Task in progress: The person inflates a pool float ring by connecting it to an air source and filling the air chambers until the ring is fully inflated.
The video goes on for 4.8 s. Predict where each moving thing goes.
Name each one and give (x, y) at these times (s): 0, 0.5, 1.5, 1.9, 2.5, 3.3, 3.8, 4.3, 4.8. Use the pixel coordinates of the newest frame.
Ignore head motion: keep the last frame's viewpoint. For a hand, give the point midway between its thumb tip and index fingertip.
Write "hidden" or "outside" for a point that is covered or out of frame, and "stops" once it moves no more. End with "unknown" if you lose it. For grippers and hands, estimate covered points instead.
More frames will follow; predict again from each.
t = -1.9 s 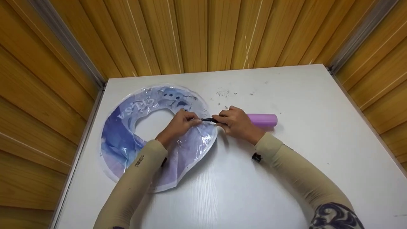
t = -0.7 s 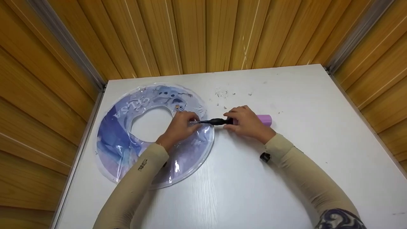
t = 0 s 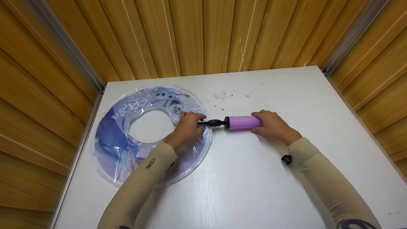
purple hand air pump: (242, 123) (242, 117) (246, 109) (255, 104) (246, 110) (251, 110) (248, 110) (246, 114) (252, 114)
left hand: (208, 124) (222, 124) (219, 116) (218, 113) (220, 115) stops
right hand: (255, 125) (259, 117) (266, 106) (279, 100) (267, 107) (275, 107) (268, 109) (256, 117) (262, 116)

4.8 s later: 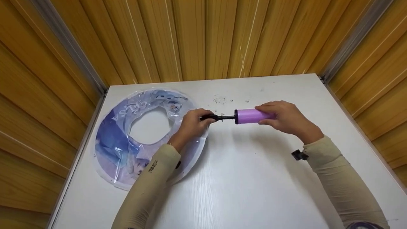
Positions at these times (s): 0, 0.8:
purple hand air pump: (249, 116) (239, 112)
right hand: (260, 118) (249, 115)

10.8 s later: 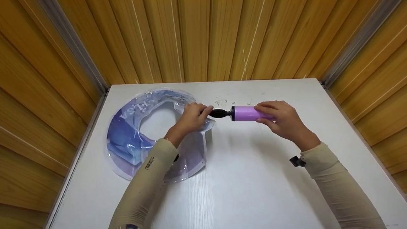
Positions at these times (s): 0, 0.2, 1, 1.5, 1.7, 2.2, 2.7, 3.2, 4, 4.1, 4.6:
right hand: (259, 117) (259, 117) (259, 116) (266, 117) (261, 117) (264, 115) (265, 114) (267, 117) (263, 115) (267, 115) (267, 115)

